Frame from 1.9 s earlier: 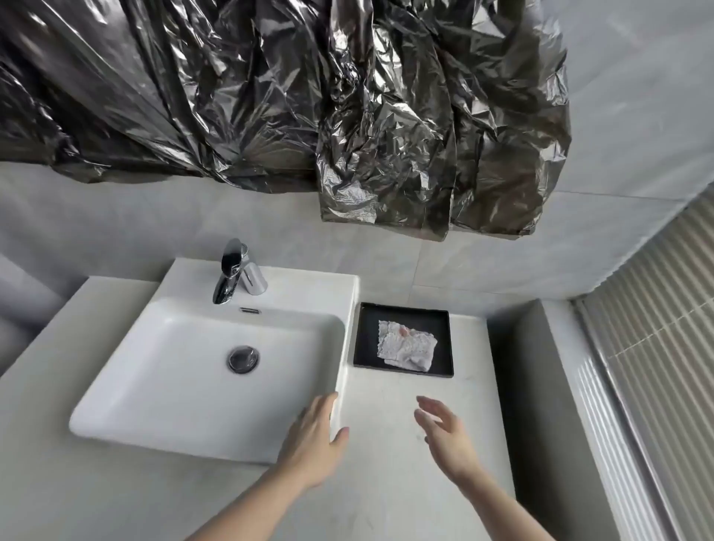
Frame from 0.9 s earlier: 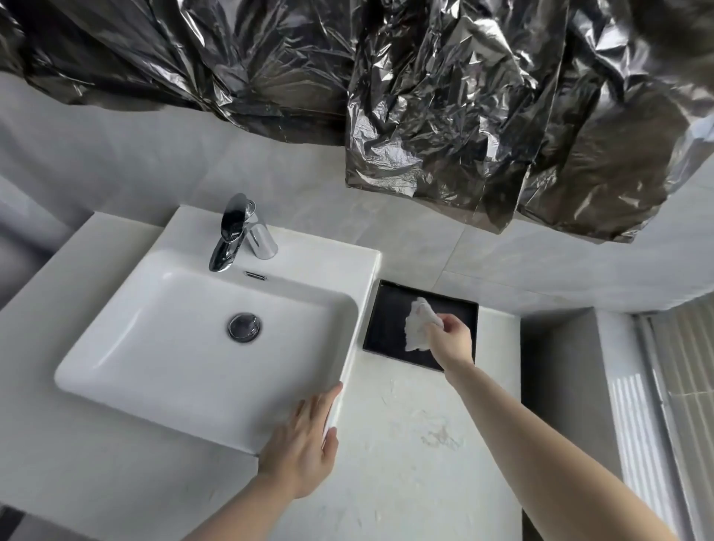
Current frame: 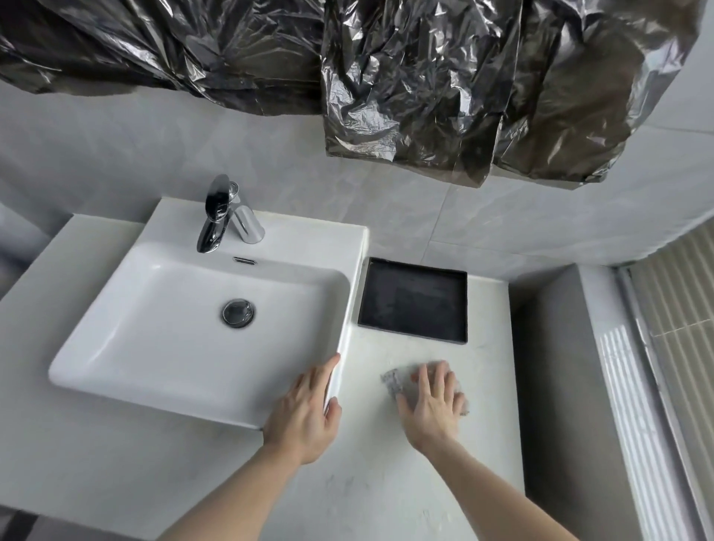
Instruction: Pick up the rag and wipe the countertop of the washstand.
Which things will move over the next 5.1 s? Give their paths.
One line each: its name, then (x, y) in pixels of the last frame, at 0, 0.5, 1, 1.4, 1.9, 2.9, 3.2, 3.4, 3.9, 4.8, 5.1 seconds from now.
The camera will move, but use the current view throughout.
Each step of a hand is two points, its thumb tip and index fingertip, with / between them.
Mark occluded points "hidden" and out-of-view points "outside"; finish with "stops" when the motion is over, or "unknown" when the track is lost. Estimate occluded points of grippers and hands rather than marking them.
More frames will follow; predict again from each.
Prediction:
small grey-white rag: (419, 387) (383, 369) (462, 378) (415, 384) (411, 394) (400, 417) (375, 430) (474, 426) (366, 446) (365, 444) (476, 437)
left hand: (333, 396)/(331, 350) (333, 399)/(334, 353) (333, 399)/(333, 352) (335, 401)/(334, 353) (313, 437)/(314, 404) (253, 479)/(228, 446) stops
right hand: (402, 392)/(425, 365) (376, 376)/(379, 344) (462, 382)/(462, 360) (407, 387)/(413, 357) (399, 393)/(407, 369) (388, 413)/(394, 384) (361, 433)/(363, 398) (461, 424)/(470, 395) (345, 453)/(350, 415) (341, 450)/(350, 411) (456, 430)/(466, 399)

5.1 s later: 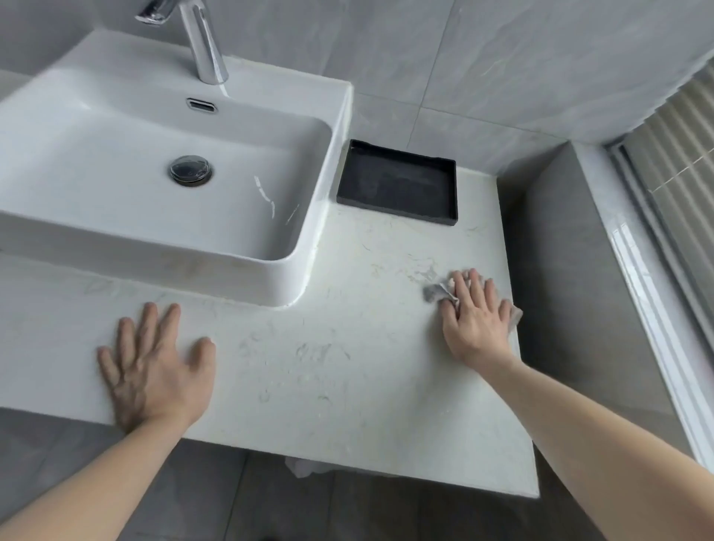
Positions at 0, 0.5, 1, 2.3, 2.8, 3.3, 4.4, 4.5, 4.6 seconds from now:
small grey-white rag: (471, 301) (393, 303) (444, 281) (440, 337) (374, 362) (491, 361) (459, 415) (398, 420) (367, 415)
right hand: (448, 301)/(457, 274) (368, 310)/(380, 271) (431, 276)/(435, 259) (416, 339)/(426, 301) (349, 369)/(345, 329) (493, 372)/(497, 341) (428, 417)/(431, 377) (359, 430)/(360, 383) (331, 431)/(332, 381)

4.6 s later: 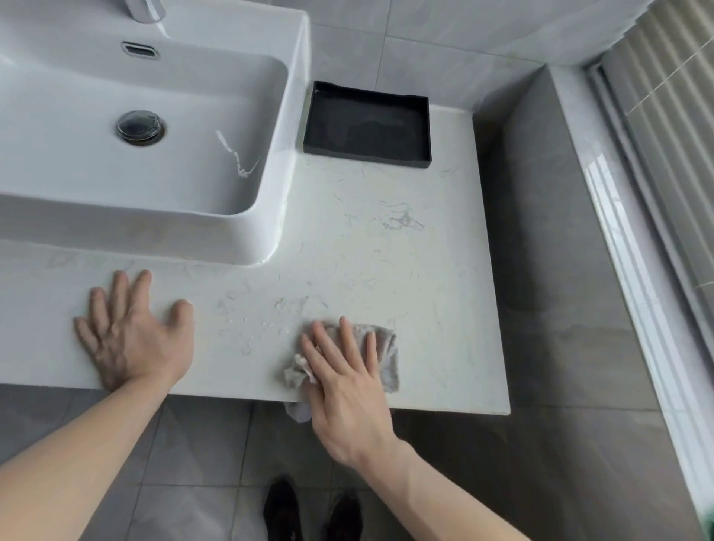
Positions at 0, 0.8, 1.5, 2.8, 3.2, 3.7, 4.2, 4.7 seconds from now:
small grey-white rag: (346, 357) (398, 313) (357, 310) (281, 307) (133, 293) (59, 281) (215, 269) (39, 278)
left hand: (178, 305)/(144, 276) (177, 305)/(141, 275) (176, 310)/(142, 280) outside outside outside outside outside
right hand: (313, 374)/(310, 329) (369, 322)/(385, 281) (342, 318)/(351, 280) (258, 315)/(285, 281) (106, 295)/(147, 261) (52, 297)/(64, 268) (199, 286)/(220, 264) outside/(54, 246)

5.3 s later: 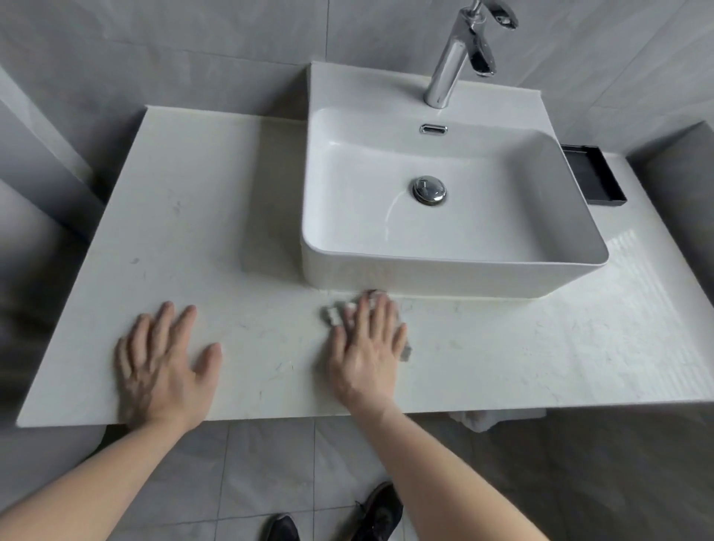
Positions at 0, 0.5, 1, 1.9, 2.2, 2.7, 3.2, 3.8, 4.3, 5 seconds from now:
small grey-white rag: (366, 320) (445, 330) (445, 311) (523, 335) (372, 337) (551, 318) (458, 362) (540, 345) (550, 330) (494, 338)
right hand: (342, 325)/(368, 296) (465, 320)/(452, 300) (436, 327)/(439, 303) (519, 348)/(515, 328) (370, 366)/(365, 329) (555, 335)/(539, 317) (441, 381)/(438, 342) (552, 348)/(542, 326) (537, 337)/(548, 310) (499, 342)/(495, 313)

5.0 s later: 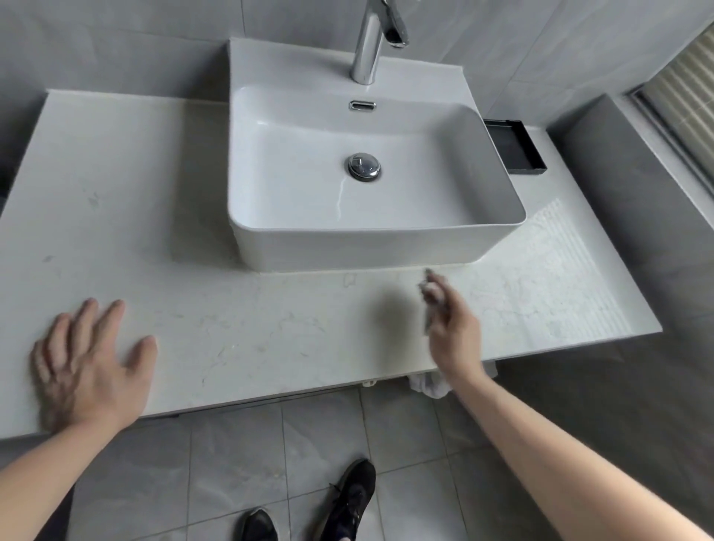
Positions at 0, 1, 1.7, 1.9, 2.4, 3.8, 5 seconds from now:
small grey-white rag: (432, 301) (277, 339) (420, 298) (341, 306) (360, 288) (264, 311) (73, 405)
left hand: (144, 342)/(116, 310) (144, 343)/(115, 310) (134, 345)/(113, 308) (135, 345)/(113, 308) (134, 343)/(111, 307) outside outside
right hand: (436, 304)/(430, 277) (277, 372)/(269, 324) (417, 311)/(416, 287) (344, 334)/(338, 294) (364, 304)/(357, 281) (257, 336)/(263, 299) (94, 421)/(61, 400)

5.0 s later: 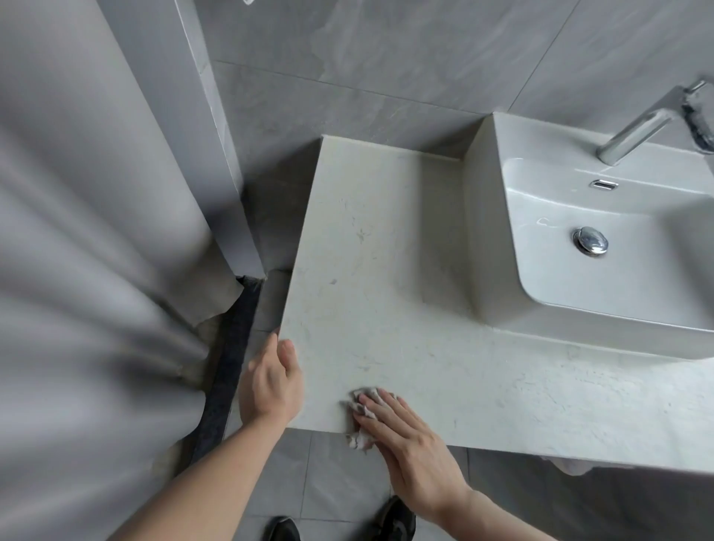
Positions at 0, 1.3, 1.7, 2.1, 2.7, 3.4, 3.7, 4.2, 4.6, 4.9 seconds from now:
small grey-white rag: (364, 416) (427, 295) (318, 413) (342, 251) (343, 420) (324, 338) (387, 335) (387, 304) (404, 272) (417, 237)
left hand: (283, 340)/(274, 333) (278, 340)/(267, 342) (276, 340)/(269, 351) (275, 339)/(278, 343) (272, 338)/(280, 366) (271, 338)/(278, 352) (271, 338)/(280, 353) (270, 339)/(276, 342) stops
right hand: (378, 434)/(358, 409) (427, 315)/(428, 290) (347, 438)/(308, 410) (363, 268)/(343, 246) (367, 434)/(332, 428) (345, 365)/(314, 335) (401, 358)/(384, 332) (393, 325)/(382, 299) (408, 288)/(403, 266) (414, 254)/(418, 233)

